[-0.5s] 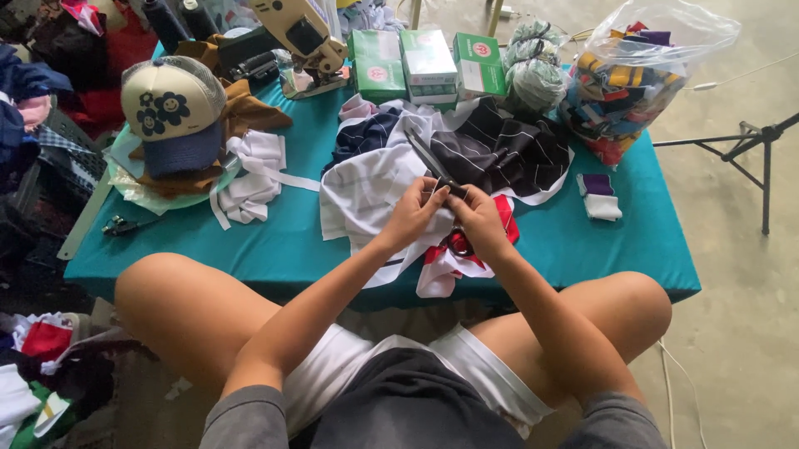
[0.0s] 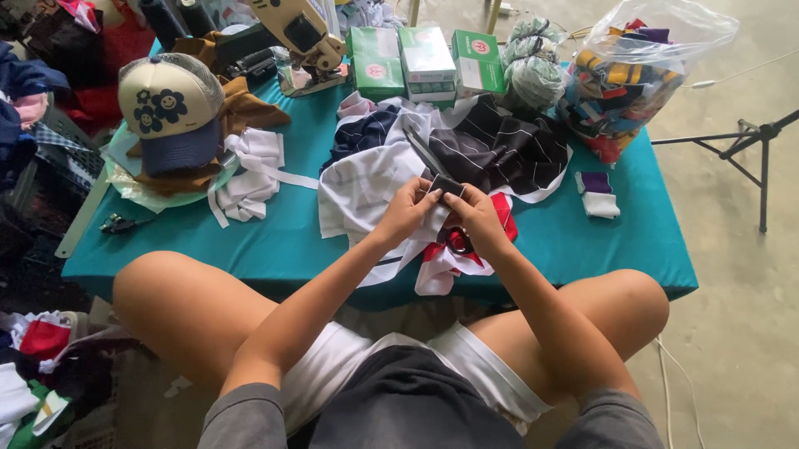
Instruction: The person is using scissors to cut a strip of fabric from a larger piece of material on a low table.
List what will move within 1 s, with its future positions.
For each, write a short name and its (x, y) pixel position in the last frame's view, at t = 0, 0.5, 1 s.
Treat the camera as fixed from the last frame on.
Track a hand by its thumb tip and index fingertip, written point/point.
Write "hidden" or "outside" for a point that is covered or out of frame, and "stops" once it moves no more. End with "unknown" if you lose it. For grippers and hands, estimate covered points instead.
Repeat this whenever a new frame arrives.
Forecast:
black and white fabric strip: (446, 188) (450, 189) (466, 175)
left hand: (440, 191)/(440, 191) (451, 199)/(446, 200) (437, 201)/(426, 204)
right hand: (445, 194)/(443, 194) (457, 188)/(455, 187) (516, 156)/(513, 157)

